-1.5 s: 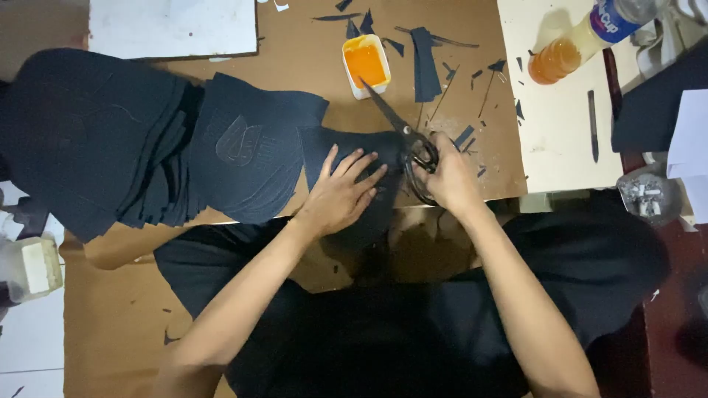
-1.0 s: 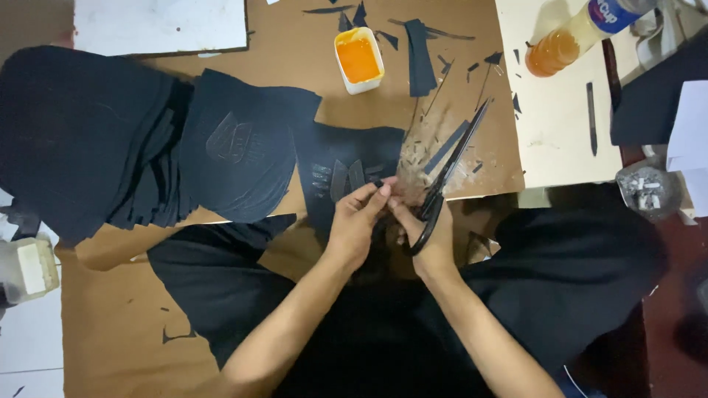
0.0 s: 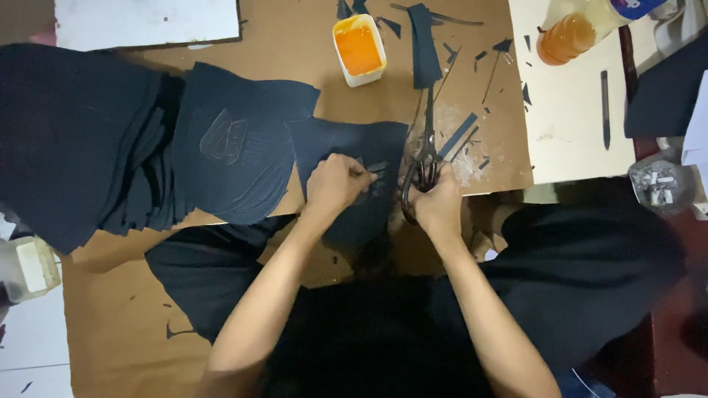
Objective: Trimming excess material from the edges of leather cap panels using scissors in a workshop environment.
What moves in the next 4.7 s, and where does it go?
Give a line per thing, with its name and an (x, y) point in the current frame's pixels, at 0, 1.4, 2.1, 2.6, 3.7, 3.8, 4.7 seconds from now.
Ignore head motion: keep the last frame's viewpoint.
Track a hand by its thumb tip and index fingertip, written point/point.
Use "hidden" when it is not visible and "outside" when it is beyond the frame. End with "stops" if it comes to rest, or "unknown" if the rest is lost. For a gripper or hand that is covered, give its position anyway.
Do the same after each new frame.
large black scissors: (427, 138) (425, 138) (409, 130) (406, 131) (389, 243) (388, 241) (381, 237)
left hand: (370, 178)/(368, 181) (374, 177)/(371, 178) (369, 172)/(369, 179) (358, 175)/(354, 177) stops
right hand: (400, 182)/(421, 179) (406, 180)/(422, 173) (392, 172)/(416, 164) (390, 170)/(413, 161) (389, 254)/(385, 282) (385, 253)/(383, 281) (370, 251)/(373, 278)

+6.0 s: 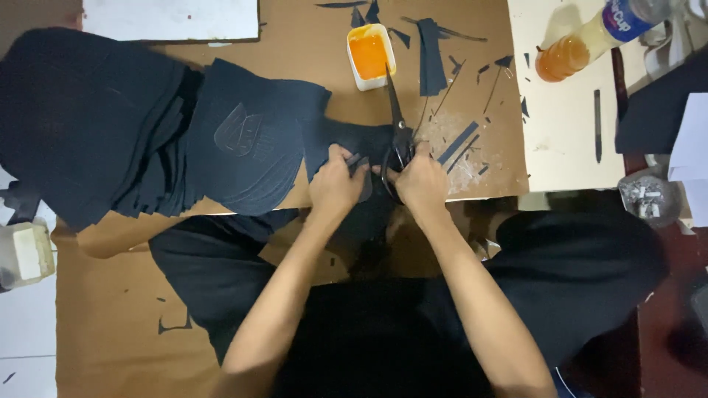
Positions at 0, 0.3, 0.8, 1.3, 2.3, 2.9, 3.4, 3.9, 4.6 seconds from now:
large black scissors: (399, 126) (436, 151) (435, 156) (424, 164) (405, 134) (412, 131) (399, 134) (399, 133) (411, 134)
short thin leather strip: (356, 161) (367, 174) (388, 199) (390, 209) (384, 183) stops
left hand: (366, 169)/(347, 163) (366, 186)/(371, 187) (383, 195)/(383, 200) (389, 221)/(387, 215) (360, 204)/(368, 189) (361, 204)/(369, 189) (361, 205)/(368, 190) (363, 206)/(371, 187) (367, 208)/(376, 185)
right hand: (380, 170)/(414, 159) (403, 176)/(431, 176) (394, 198)/(420, 191) (394, 204)/(416, 190) (382, 187)/(403, 177) (390, 180)/(408, 168) (378, 184)/(402, 170) (383, 183)/(400, 174) (402, 180)/(421, 169)

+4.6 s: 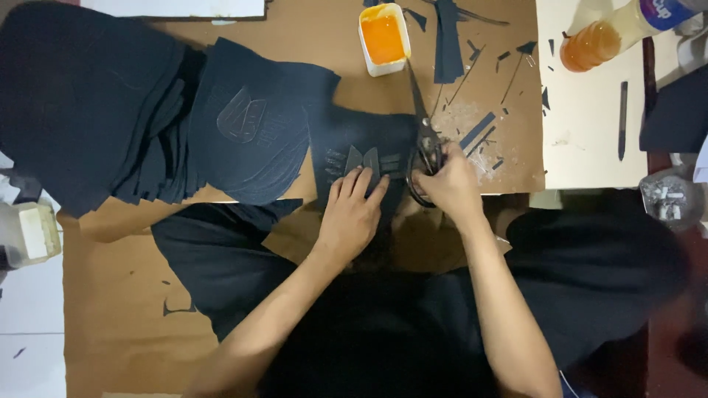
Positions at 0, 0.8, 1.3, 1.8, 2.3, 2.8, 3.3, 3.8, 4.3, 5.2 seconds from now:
large black scissors: (425, 126) (394, 251) (390, 241) (390, 234) (388, 233) (417, 242) (407, 151) (498, 131) (526, 148) (469, 162)
short thin leather strip: (396, 176) (405, 173) (405, 173) (404, 172) (404, 170) (407, 172) (431, 171) (458, 169) (461, 170) (418, 190)
left hand: (376, 203)/(386, 179) (376, 194)/(390, 174) (374, 194)/(388, 175) (372, 195)/(388, 175) (373, 197)/(389, 175) (375, 193)/(389, 174) (383, 195)/(395, 171) (400, 190)/(398, 173) (407, 200)/(404, 156) (372, 129)/(359, 117)
right hand: (413, 175)/(434, 163) (377, 277)/(382, 289) (375, 263)/(372, 275) (372, 255)/(370, 270) (371, 256)/(369, 265) (399, 270)/(398, 278) (413, 180)/(429, 165) (450, 168)/(483, 162) (463, 170)/(493, 168) (421, 186)/(445, 179)

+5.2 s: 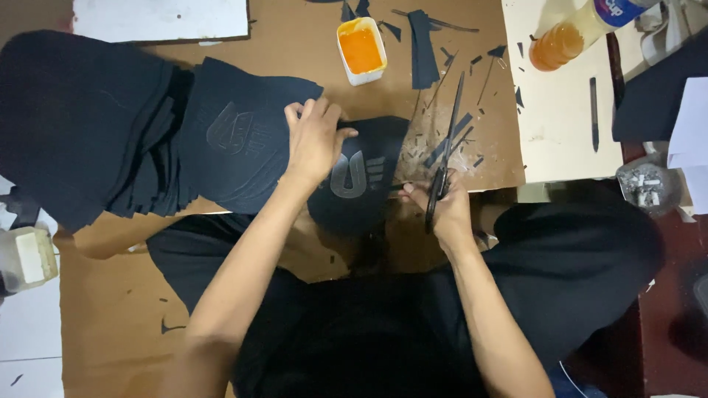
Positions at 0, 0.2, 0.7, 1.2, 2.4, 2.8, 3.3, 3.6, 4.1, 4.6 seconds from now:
large black scissors: (446, 158) (443, 162) (437, 165) (443, 159) (402, 140) (403, 140) (384, 261) (384, 254) (380, 247) (377, 245)
short thin leather strip: (399, 187) (396, 190) (373, 185) (374, 187) (372, 184) (373, 181) (370, 187) stops
left hand: (356, 133)/(342, 122) (375, 153)/(360, 139) (371, 186)/(370, 186) (369, 187)/(368, 190) (367, 187)/(361, 191) (365, 188)/(357, 195) (360, 183)/(335, 193) (361, 182)/(337, 194) stops
right hand: (403, 183)/(425, 176) (399, 189)/(419, 182) (393, 191)/(417, 184) (399, 181)/(422, 181) (389, 177)/(412, 167) (373, 176)/(409, 167) (384, 275)/(377, 298) (381, 267)/(377, 292) (370, 262)/(373, 285) (364, 265)/(366, 283)

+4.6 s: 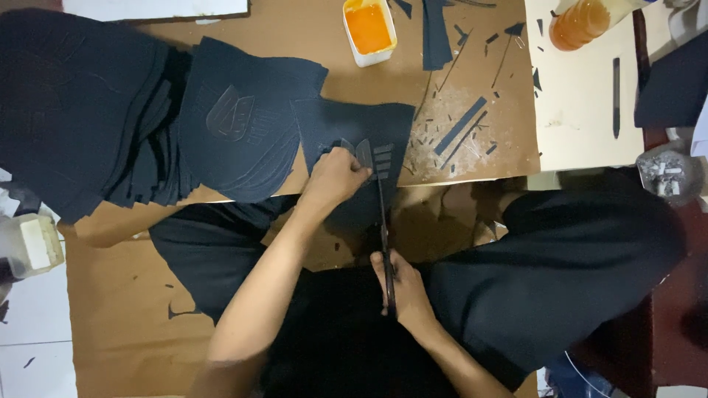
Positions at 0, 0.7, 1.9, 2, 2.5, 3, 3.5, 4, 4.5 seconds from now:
large black scissors: (385, 235) (403, 260) (474, 82) stops
dark leather panel with raised emblem: (354, 159) (354, 159) (356, 174) (360, 176) (378, 139) (365, 137) stops
left hand: (368, 171)/(347, 179) (352, 186)/(348, 197) (349, 180)/(322, 185) (347, 190)/(340, 172) (341, 121)/(341, 92) (386, 203)/(382, 173) (379, 199)/(378, 170) (375, 206)/(371, 172) (383, 204)/(379, 171)
right hand: (372, 257)/(374, 275) (397, 292)/(398, 291) (474, 108)/(510, 95) (470, 106)/(494, 102) (424, 148)/(435, 132) (390, 157)/(416, 158) (385, 160)/(411, 163) (391, 208)/(386, 172) (391, 202)/(387, 165)

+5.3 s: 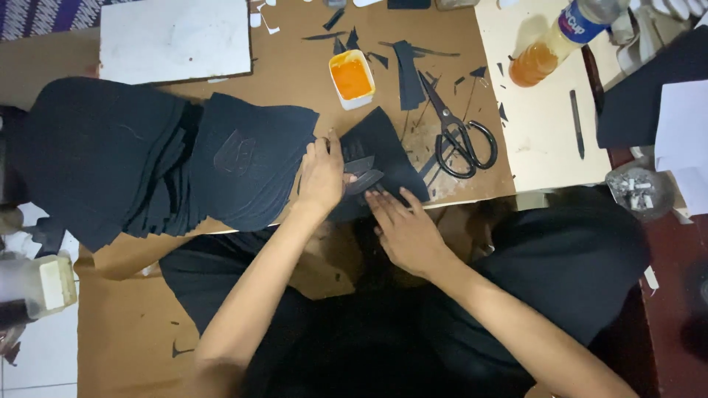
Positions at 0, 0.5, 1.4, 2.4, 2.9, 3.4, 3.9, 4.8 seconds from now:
large black scissors: (447, 116) (447, 116) (447, 116) (493, 115) (536, 124) (468, 164) (464, 179) (442, 189)
dark leather panel with raised emblem: (365, 168) (364, 167) (366, 172) (336, 167) stops
long dark leather strip: (431, 163) (431, 163) (431, 163) (445, 146) (417, 147) (396, 184) (396, 169) (376, 141)
left hand: (354, 178)/(332, 134) (349, 171)/(335, 142) (343, 187)/(337, 170) (431, 177)/(429, 171) (406, 143)/(412, 136) (377, 169)/(386, 157) (393, 182)/(394, 166) (388, 191)/(385, 162)
right hand: (375, 229)/(368, 196) (380, 212)/(384, 177) (397, 198)/(399, 195) (491, 152)/(506, 133) (493, 139)/(504, 141) (406, 218)/(438, 207) (407, 214)/(431, 209) (413, 221)/(417, 219)

